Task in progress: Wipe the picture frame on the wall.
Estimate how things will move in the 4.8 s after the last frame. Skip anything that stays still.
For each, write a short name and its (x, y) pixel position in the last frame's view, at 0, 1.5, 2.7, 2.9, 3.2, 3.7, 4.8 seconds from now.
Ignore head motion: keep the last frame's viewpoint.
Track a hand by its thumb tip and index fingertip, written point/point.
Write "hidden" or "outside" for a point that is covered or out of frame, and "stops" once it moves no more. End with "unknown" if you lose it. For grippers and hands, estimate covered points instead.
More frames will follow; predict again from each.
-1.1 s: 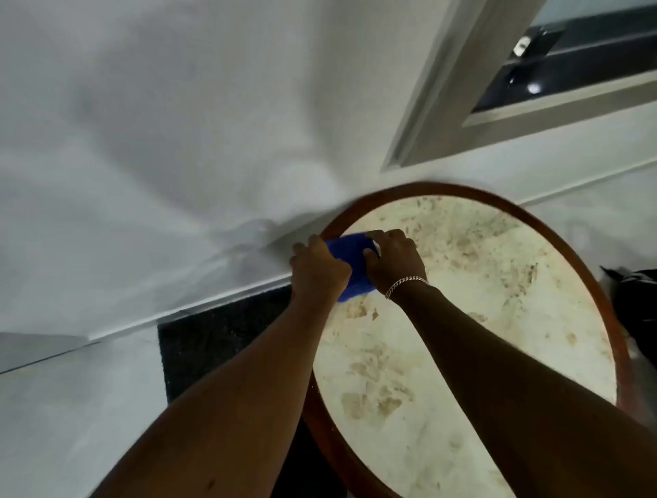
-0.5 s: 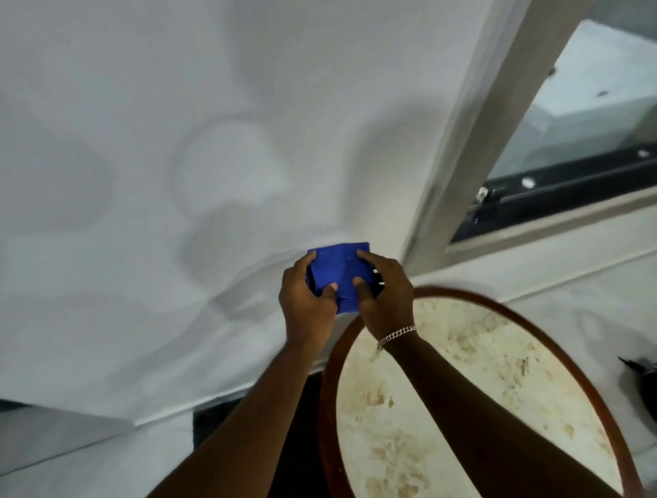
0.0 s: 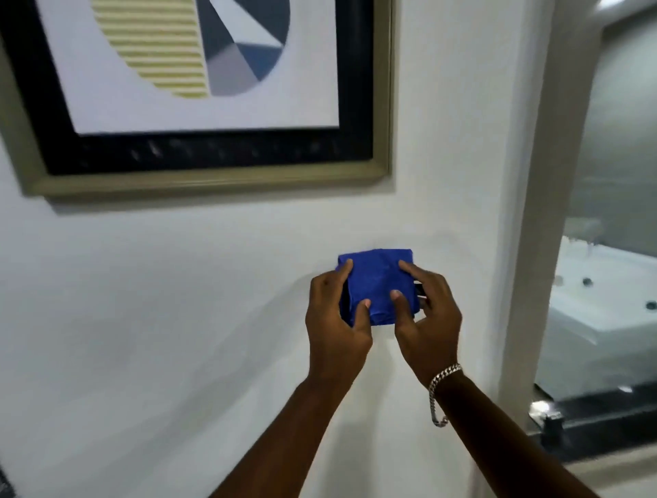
folded blue cloth: (378, 285) (321, 164) (280, 170) (291, 162) (282, 164) (280, 166) (233, 172)
left hand: (362, 287)/(343, 248) (254, 72)/outside (230, 94)/(232, 3) (216, 102)/(219, 12) (216, 101)/(219, 11) (201, 99)/(208, 10) (145, 79)/outside
right hand: (395, 276)/(402, 250) (305, 171)/(317, 138) (272, 175)/(282, 142) (279, 161)/(294, 132) (268, 159)/(286, 136) (260, 156)/(281, 141) (210, 159)/(231, 146)

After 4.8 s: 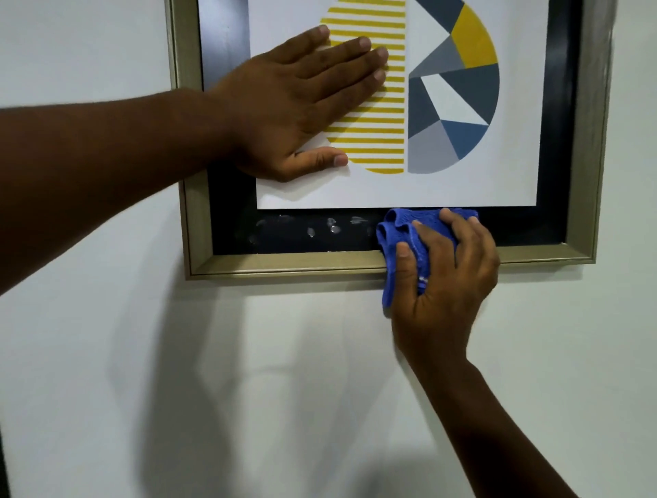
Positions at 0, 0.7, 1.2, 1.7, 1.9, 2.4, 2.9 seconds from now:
folded blue cloth: (426, 254) (358, 239) (333, 242) (270, 256) (257, 255) (275, 275) (451, 401)
left hand: (350, 151)/(381, 61) (342, 150)/(365, 56) (335, 142)/(352, 45) (333, 142)/(344, 48) (333, 144)/(343, 52) (248, 274)/(222, 268) (439, 426)/(416, 404)
right hand: (406, 238)/(417, 223) (330, 237)/(348, 215) (297, 242)/(315, 219) (229, 267)/(240, 232) (215, 276)/(224, 233) (306, 281)/(295, 247) (474, 413)/(497, 367)

